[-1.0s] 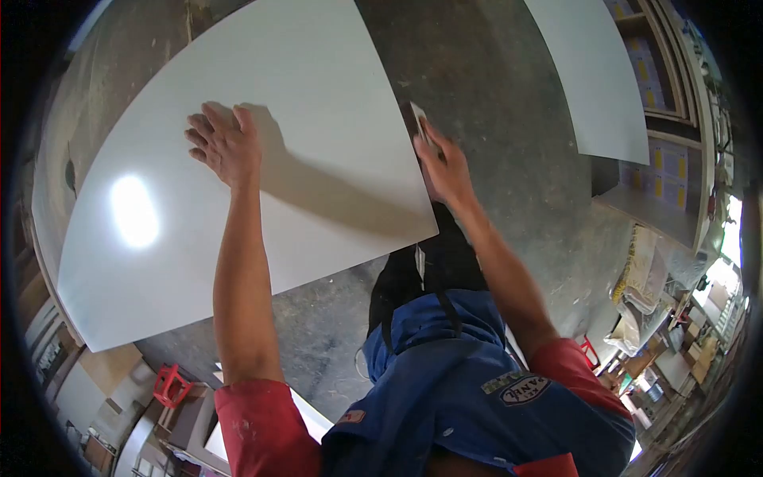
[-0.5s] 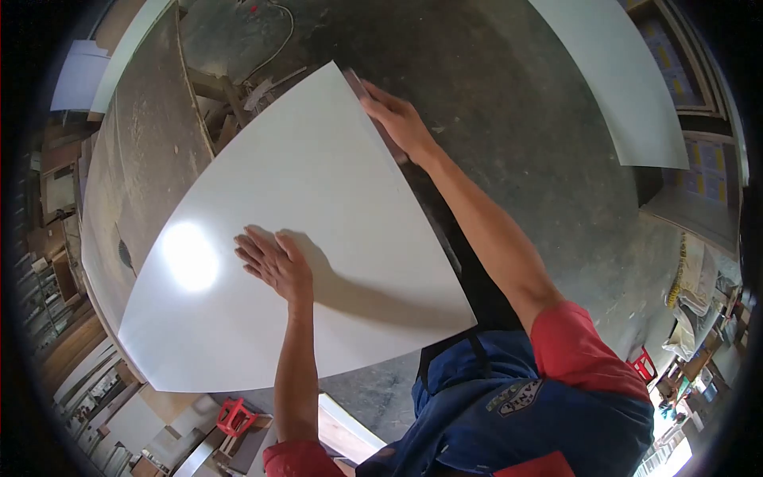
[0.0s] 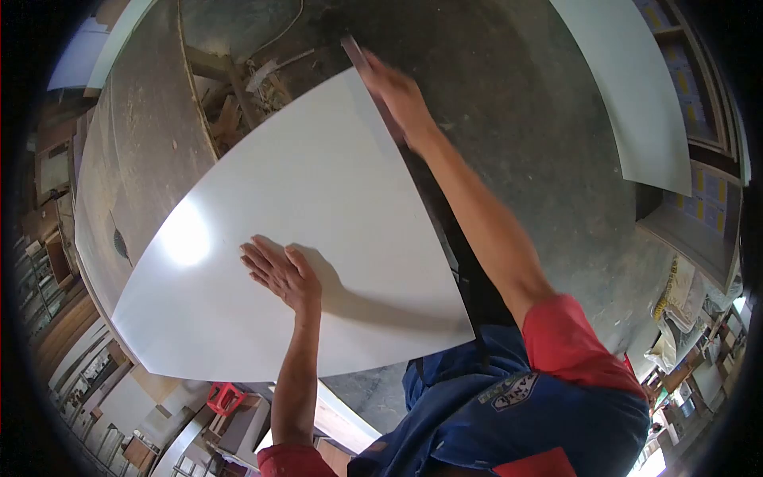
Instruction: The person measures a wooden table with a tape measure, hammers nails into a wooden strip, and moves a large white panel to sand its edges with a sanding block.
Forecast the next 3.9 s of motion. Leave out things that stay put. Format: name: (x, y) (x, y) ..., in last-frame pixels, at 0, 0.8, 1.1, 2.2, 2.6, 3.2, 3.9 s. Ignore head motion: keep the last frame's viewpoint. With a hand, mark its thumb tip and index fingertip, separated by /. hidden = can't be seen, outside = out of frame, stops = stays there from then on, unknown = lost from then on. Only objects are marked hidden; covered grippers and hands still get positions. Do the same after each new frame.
reddish-brown sanding block: (373, 91) (529, 328) (540, 334) (466, 291) (402, 134) (489, 321) (522, 307)
left hand: (289, 243)/(254, 236) (470, 252)/(463, 228) (512, 357)/(524, 343) (330, 254)/(287, 237) (301, 220)/(258, 215) (303, 220)/(261, 212) (433, 231)/(405, 196)
right hand: (374, 83)/(371, 71) (531, 325)/(536, 307) (542, 333)/(547, 314) (467, 293)/(462, 264) (393, 115)/(389, 104) (493, 302)/(470, 308) (528, 298)/(518, 288)

